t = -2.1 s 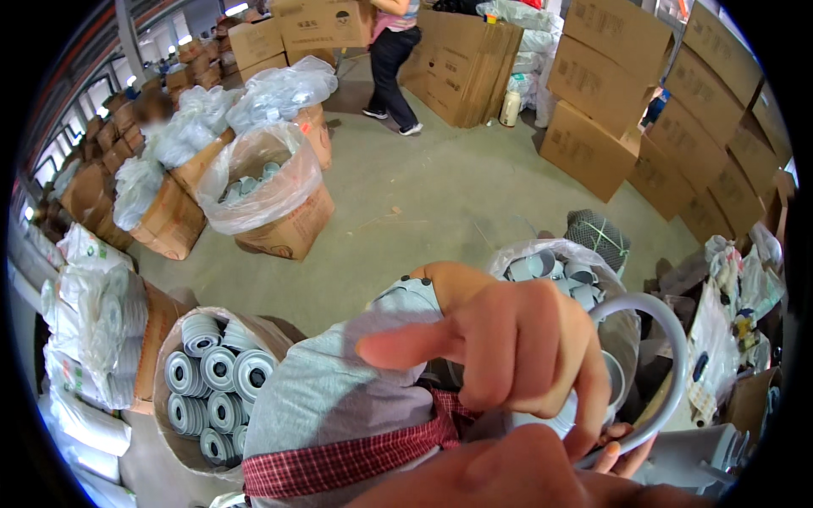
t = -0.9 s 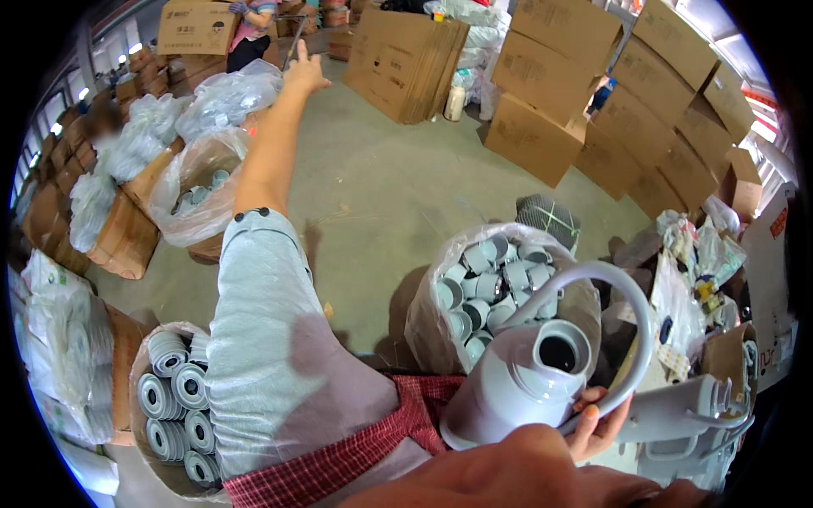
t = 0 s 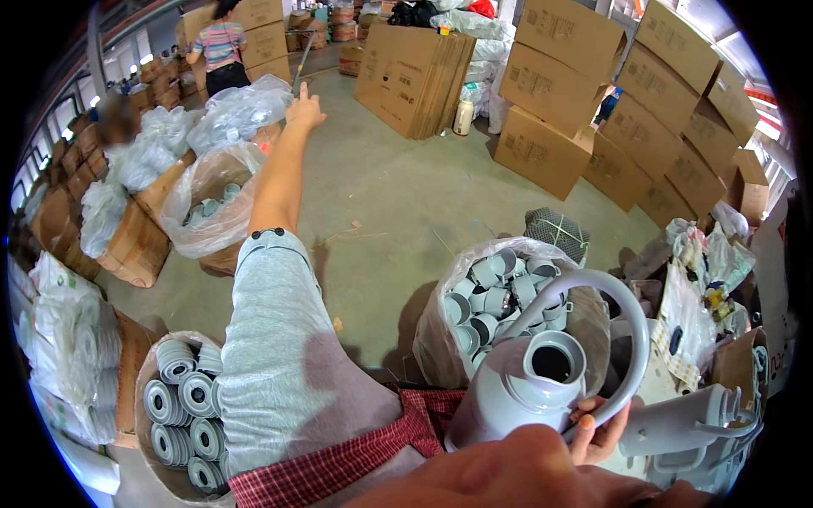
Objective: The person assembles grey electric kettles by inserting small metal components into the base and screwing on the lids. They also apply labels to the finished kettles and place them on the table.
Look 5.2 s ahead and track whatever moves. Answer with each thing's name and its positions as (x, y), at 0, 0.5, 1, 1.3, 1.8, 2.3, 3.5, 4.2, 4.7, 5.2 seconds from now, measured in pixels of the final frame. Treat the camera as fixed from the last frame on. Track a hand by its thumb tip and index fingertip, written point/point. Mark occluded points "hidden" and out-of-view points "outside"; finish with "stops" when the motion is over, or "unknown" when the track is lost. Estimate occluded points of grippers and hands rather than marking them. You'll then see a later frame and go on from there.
grey kettle body with arched carry handle: (521, 391) (521, 384) (519, 377) (511, 380) (534, 386) (532, 394) outside outside outside outside
left hand: (324, 118)/(316, 98) (377, 99)/(407, 106) (452, 293)/(488, 274) (431, 105)/(421, 97) (509, 330)/(539, 310) (529, 343)/(569, 308) (586, 443)/(585, 453) (636, 440)/(635, 448) outside outside
right hand: (591, 417)/(622, 388) (588, 414)/(618, 386) (585, 394)/(619, 373) (581, 396)/(615, 372) (557, 408)/(601, 389) (580, 413)/(624, 402) outside outside outside outside

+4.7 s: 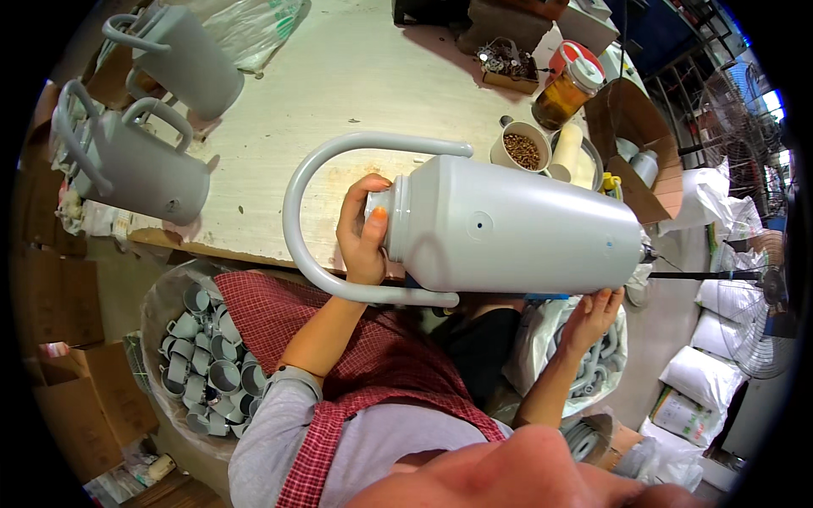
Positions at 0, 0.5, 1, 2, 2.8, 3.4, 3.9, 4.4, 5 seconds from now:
grey kettle body with arched carry handle: (508, 226) (502, 223) (507, 234) (475, 215) (467, 227) (463, 226) (455, 225) stops
grey plastic side handle: hidden hidden hidden (635, 329) (521, 206) (485, 202) (489, 201) stops
left hand: (377, 212)/(381, 185) (358, 204)/(368, 183) (371, 203)/(379, 186) (331, 221)/(346, 204) (406, 256)/(404, 216) (416, 251)/(405, 210) (418, 254)/(398, 223) (421, 254)/(395, 226) (420, 257)/(392, 233)
right hand: (607, 287)/(610, 279) (606, 280)/(608, 271) (601, 289)/(608, 277) (627, 332)/(642, 327) (524, 187)/(533, 141) (483, 225)/(479, 186) stops

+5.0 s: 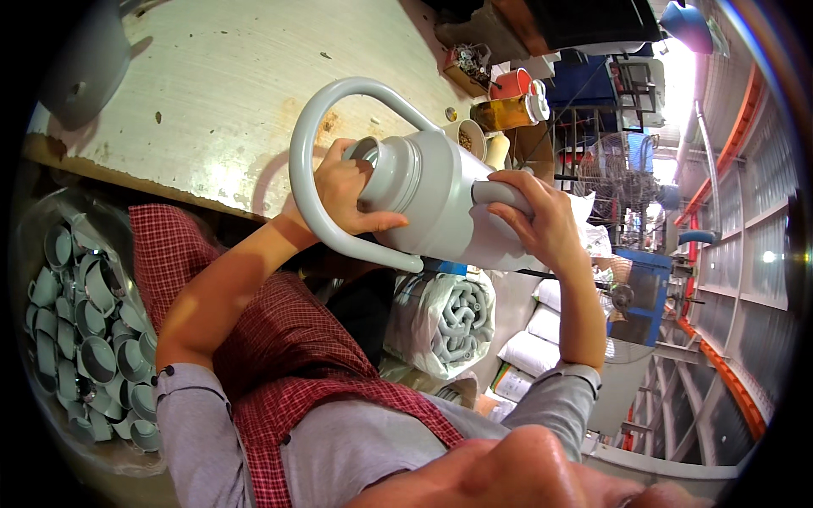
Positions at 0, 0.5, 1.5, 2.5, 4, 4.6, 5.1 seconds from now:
grey kettle body with arched carry handle: (445, 197) (437, 191) (288, 160) (221, 145) (230, 179) (178, 235) (160, 226)
grey plastic side handle: (502, 194) (499, 197) outside outside (196, 52) (104, 90) (85, 99)
left hand: (403, 223)/(367, 190) (403, 225)/(385, 182) (67, 223)/(99, 177) (58, 232)/(69, 202) (58, 247)/(85, 222) unknown
right hand: (490, 208)/(497, 177) (486, 212)/(494, 179) (433, 230)/(436, 222) (450, 181)/(462, 188) (488, 199)/(495, 193) (401, 251)/(407, 235) (315, 210)/(327, 190)

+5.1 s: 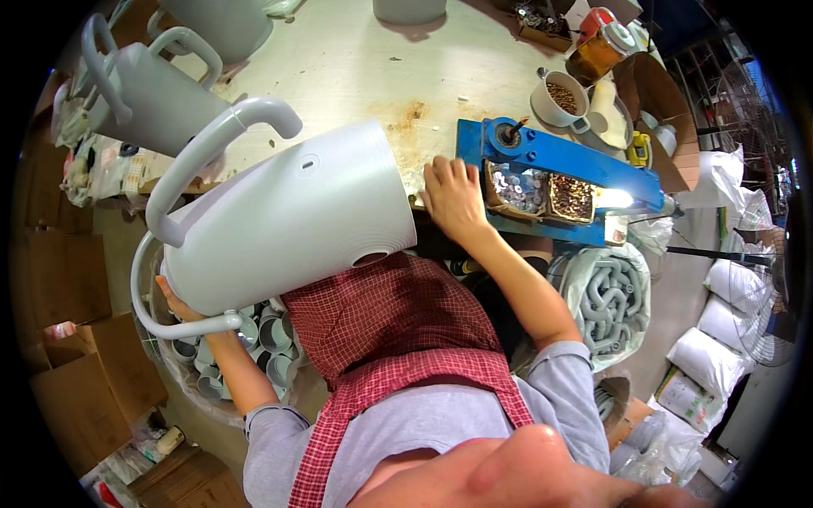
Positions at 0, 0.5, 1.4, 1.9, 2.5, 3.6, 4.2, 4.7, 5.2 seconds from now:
grey kettle body with arched carry handle: (290, 218) (305, 203) (443, 142) (445, 144) (428, 155) (359, 105) (296, 212) (346, 333) (253, 358)
grey plastic side handle: (203, 142) (230, 120) (401, 76) (409, 81) (452, 71) (342, 7) (214, 134) (242, 246) (158, 303)
round grey kettle base cap: hidden hidden hidden hidden hidden hidden hidden (520, 302) (303, 346)
left hand: (160, 278)/(178, 249) (169, 259)/(191, 232) (241, 165)/(279, 156) (263, 165)/(297, 171) (262, 155)/(292, 179) (279, 139)/(299, 153) (229, 218)/(253, 211) (224, 296)/(244, 277) (204, 341)/(215, 326)
right hand: (429, 191)/(436, 170) (552, 148)/(555, 136) (567, 197)/(579, 184) (566, 199)/(581, 182) (533, 111)/(522, 74) (557, 194)/(587, 179) (521, 404)/(529, 401) (482, 360)/(529, 305) (347, 399)/(312, 386)

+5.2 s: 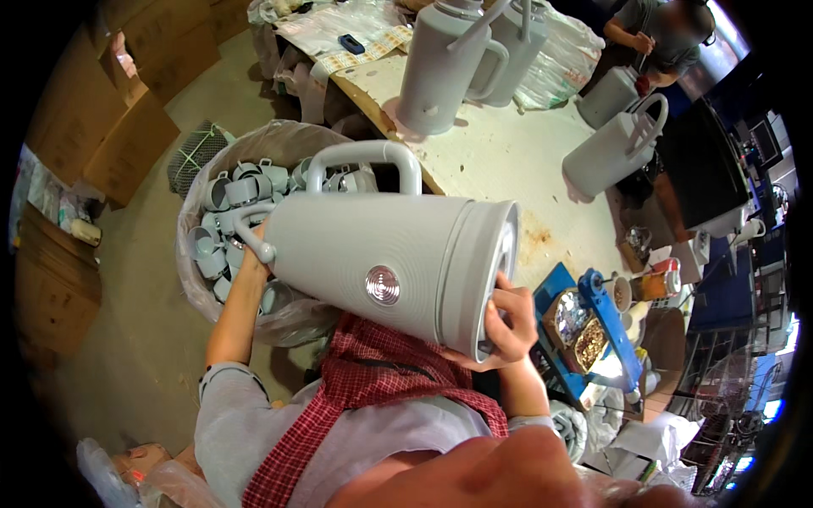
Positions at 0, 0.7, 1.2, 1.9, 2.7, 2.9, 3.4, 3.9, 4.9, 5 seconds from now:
grey kettle body with arched carry handle: (375, 260) (365, 204) (338, 208) (511, 116) (517, 86) stops
grey plastic side handle: (365, 151) (345, 128) (319, 135) (545, 166) (539, 111) stops
round grey kettle base cap: (489, 279) (471, 215) (443, 211) (464, 168) hidden hidden hidden hidden hidden hidden
strip of sticker labels: (366, 53) (366, 53) (366, 53) (366, 53) (369, 62) (370, 74) (370, 75) (366, 54) (381, 73) (381, 75)
blue and black mobile phone: (351, 44) (351, 44) (351, 44) (351, 44) (351, 44) (352, 39) (356, 49) (356, 49) (348, 60) (345, 63)
left hand: (280, 209)/(297, 212) (249, 197)/(267, 198) (226, 206)/(244, 206) (431, 79)/(404, 53) (328, 82)/(317, 77) (317, 89)/(308, 84) (306, 118)/(305, 124) (290, 81)/(292, 86) (357, 59)/(358, 59) (355, 59)/(356, 59)
right hand: (445, 341)/(480, 303) (502, 193)/(497, 164) (448, 243)/(454, 206) (529, 165)/(533, 170) (384, 80)/(388, 80) (353, 50)/(360, 37) (326, 55)/(319, 49) (298, 67)/(299, 69) (389, 71)/(397, 71) (383, 72)/(393, 72)

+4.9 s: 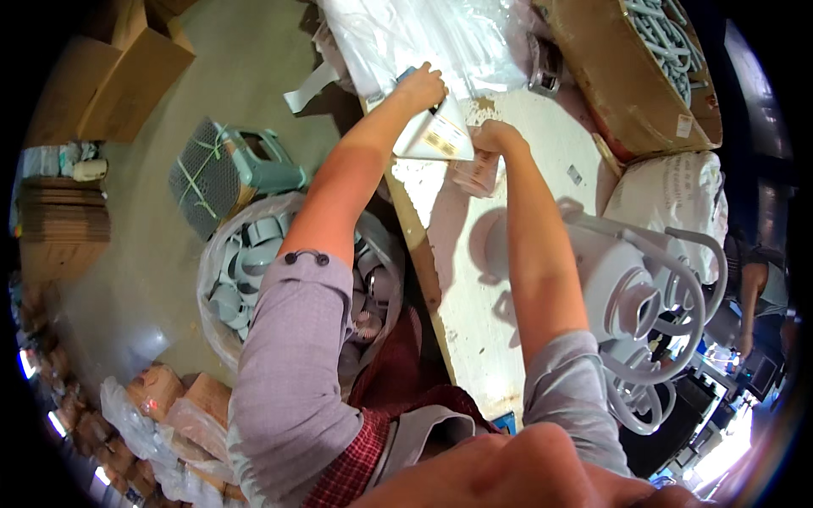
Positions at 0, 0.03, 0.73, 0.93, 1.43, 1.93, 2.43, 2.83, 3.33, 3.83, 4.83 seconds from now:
strip of sticker labels: (457, 152) (455, 159) (381, 259) (370, 306) (372, 314) (417, 338) (425, 347) (433, 340) (440, 341) (429, 363) (419, 357)
blue and black mobile phone: (417, 86) (411, 91) (299, 258) (348, 305) (380, 296) (432, 330) (496, 322) (513, 326) (490, 341) (458, 346) (503, 337)
left hand: (430, 94)/(434, 90) (429, 93)/(430, 89) (307, 257)/(312, 246) (356, 302)/(358, 291) (392, 299)/(393, 288) (436, 345)/(440, 328) (507, 327)/(506, 327) (506, 342)/(522, 323) (492, 355)/(509, 334) (460, 358)/(474, 335) (557, 384)/(570, 375)
right hand: (470, 149)/(481, 142) (461, 151)/(475, 146) (370, 314)/(371, 311) (371, 322)/(371, 317) (391, 255)/(410, 229) (467, 335)/(509, 337) (466, 345)/(508, 355) (470, 348)/(502, 349) (504, 345)/(518, 338) (475, 359)/(500, 363) (447, 359)/(472, 350)

